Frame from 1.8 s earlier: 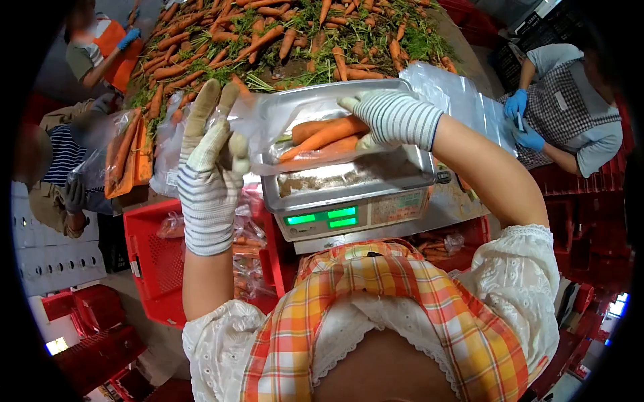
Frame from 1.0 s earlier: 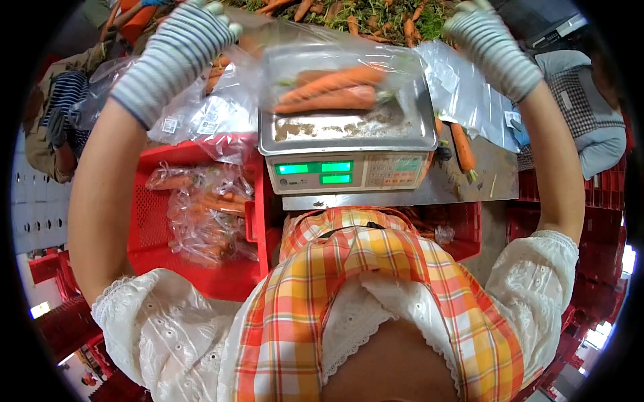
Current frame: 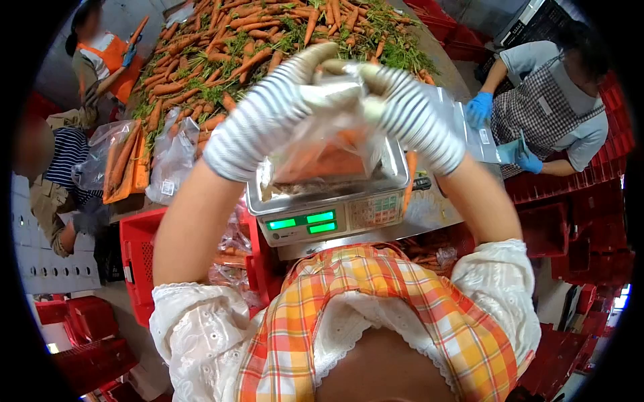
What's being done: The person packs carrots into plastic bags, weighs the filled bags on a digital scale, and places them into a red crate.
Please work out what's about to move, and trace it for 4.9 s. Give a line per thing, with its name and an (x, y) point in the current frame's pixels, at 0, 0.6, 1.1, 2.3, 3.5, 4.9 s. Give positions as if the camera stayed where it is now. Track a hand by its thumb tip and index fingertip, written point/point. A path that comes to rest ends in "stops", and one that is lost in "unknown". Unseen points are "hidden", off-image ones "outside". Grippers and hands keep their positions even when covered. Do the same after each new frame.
clear plastic bag of carrots: (324, 153) (326, 160) (302, 178) (215, 271) (190, 246) (190, 246)
clear plastic bag with label: (211, 178) (211, 178) (211, 178) (211, 178) (206, 162) (307, 138)
left hand: (350, 89)/(336, 47) (314, 118)/(319, 82) (302, 136)/(296, 101) (232, 241)/(219, 257) (184, 163)/(192, 160) (294, 156)/(304, 156)
right hand: (339, 103)/(325, 78) (395, 126)/(387, 116) (362, 152)/(348, 132) (281, 197)/(276, 194) (269, 164)/(268, 165) (357, 104)/(344, 92)

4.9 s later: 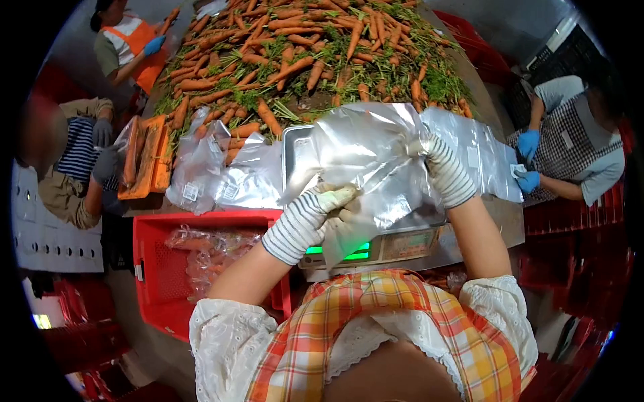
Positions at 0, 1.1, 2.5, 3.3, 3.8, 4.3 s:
clear plastic bag with label: (362, 171) (394, 185) (396, 153) (397, 143) (385, 146) (375, 118)
thick tapered carrot: hidden hidden (404, 57) (375, 72) (373, 40) (362, 50)
long slender carrot: hidden (390, 115) (390, 115) (378, 87) (360, 55) (345, 73)
left hand: (348, 188)/(355, 188) (328, 167)/(342, 135) (295, 134)/(297, 120) (318, 138)/(313, 127) (349, 65)/(339, 73) (330, 63)/(331, 61)
right hand: (415, 143)/(399, 125) (437, 154)/(432, 155) (411, 50)/(406, 53) (397, 89)/(393, 79) (386, 60)/(369, 45) (387, 64)/(368, 63)

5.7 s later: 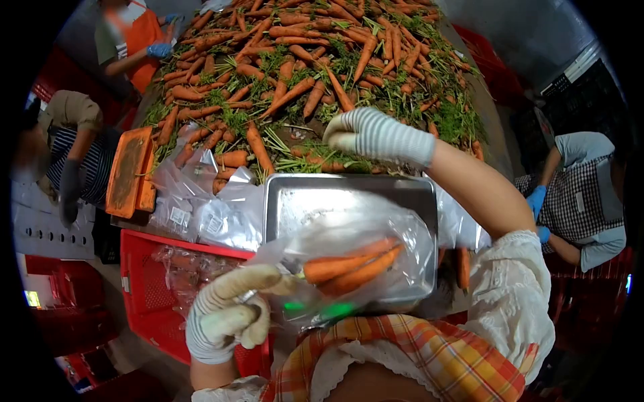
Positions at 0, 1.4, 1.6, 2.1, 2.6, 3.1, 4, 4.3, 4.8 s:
clear plastic bag with label: (347, 259) (350, 237) (352, 237) (355, 240) (356, 241) (349, 269) (348, 305) (339, 309) (324, 313)
thick tapered carrot: (360, 273) (355, 270) (355, 270) (355, 270) (355, 270) (359, 270) (356, 325) (345, 335) (323, 354)
long slender carrot: (344, 263) (345, 256) (345, 256) (345, 256) (345, 256) (347, 257) (343, 300) (339, 298) (317, 312)
large dirt-spotted carrot: (324, 162) (327, 105) (323, 111) (316, 108) (292, 129) (380, 231) (341, 316) (327, 325) (312, 343)
left hand: (248, 317)/(267, 271) (277, 137)/(280, 133) (267, 134)/(269, 128) (267, 133)/(278, 127) (275, 138)/(272, 134) (265, 293)/(260, 211) (159, 262)/(136, 199) (328, 329)/(347, 275) (282, 245)/(256, 196)
right hand: (332, 143)/(329, 141) (380, 82)/(359, 72) (374, 93)/(354, 79) (348, 106)/(332, 86) (375, 75)/(363, 85) (377, 227)/(361, 203) (509, 259)/(493, 219) (395, 299)/(381, 268) (513, 249)/(499, 257)

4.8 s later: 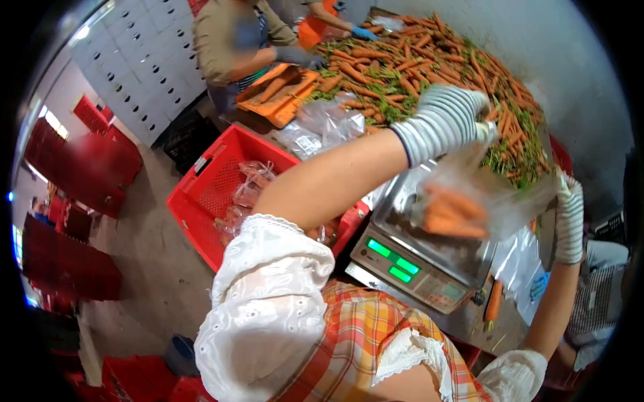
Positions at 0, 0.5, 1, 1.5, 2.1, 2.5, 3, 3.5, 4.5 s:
clear plastic bag with label: (463, 201) (446, 223) (443, 231) (432, 210) (266, 214) (256, 245) (257, 241) (256, 245) (269, 231)
thick tapered carrot: (455, 227) (441, 239) (438, 233) (436, 228) hidden hidden hidden hidden hidden
long slender carrot: (458, 201) (441, 209) (435, 205) (429, 202) hidden hidden hidden hidden hidden
large dirt-spotted carrot: (453, 214) (437, 222) (432, 218) (427, 214) hidden hidden hidden hidden hidden
left hand: (487, 131)/(480, 114) (479, 187)/(484, 170) (488, 200)/(489, 168) (456, 171)/(468, 173) (264, 197)/(263, 186) (288, 253)/(278, 256) (283, 224)/(292, 232) (279, 231)/(285, 237) (346, 175)/(344, 164)
right hand: (555, 172)/(550, 186) (495, 201)/(493, 197) (477, 206)/(480, 183) (484, 231)/(476, 234) (425, 180)/(416, 178) (412, 194)/(406, 193) (406, 189)/(401, 188) (404, 196)/(397, 195) (438, 191)/(431, 188)

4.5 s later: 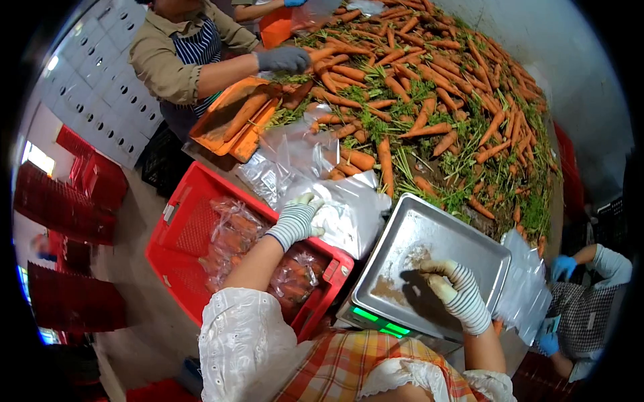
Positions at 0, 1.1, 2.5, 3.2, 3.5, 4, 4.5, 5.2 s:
empty clear plastic bag: (344, 211) (356, 205) (471, 262) (426, 278) (368, 321) outside outside outside
left hand: (323, 222)/(321, 207) (342, 170)/(345, 174) (431, 246)/(421, 261) (399, 245)/(419, 234) (376, 290)/(387, 291) outside outside outside
right hand: (432, 278)/(425, 269) (343, 254)/(340, 240) (564, 256)/(563, 236) (439, 295)/(440, 280) (393, 333)/(382, 328) outside outside outside

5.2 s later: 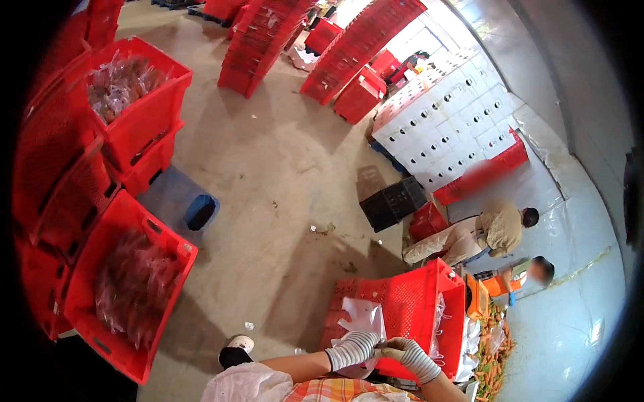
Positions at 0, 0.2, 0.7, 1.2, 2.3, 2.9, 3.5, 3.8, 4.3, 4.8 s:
empty clear plastic bag: (362, 330) (372, 330) (463, 370) (509, 399) (496, 378) (488, 394) (500, 386) stops
fat carrot with green stalk stubs: (485, 338) (485, 338) (485, 338) (485, 338) (485, 338) (488, 332) (502, 346) (507, 349) (511, 369) (508, 375)
left hand: (377, 347)/(374, 346) (388, 354)/(383, 348) (442, 369)/(431, 361) (499, 389)/(512, 381) (488, 356)/(484, 355) (487, 337)/(481, 333) (502, 341)/(499, 349) (507, 344)/(503, 352) (514, 362)/(507, 367) (517, 354)/(509, 360)
right hand: (384, 351)/(382, 346) (390, 350)/(386, 348) (469, 382)/(465, 379) outside (486, 397)/(485, 396) outside (493, 398)/(492, 395) (501, 401)/(499, 399) (518, 375)/(510, 373) (516, 376)/(511, 373)

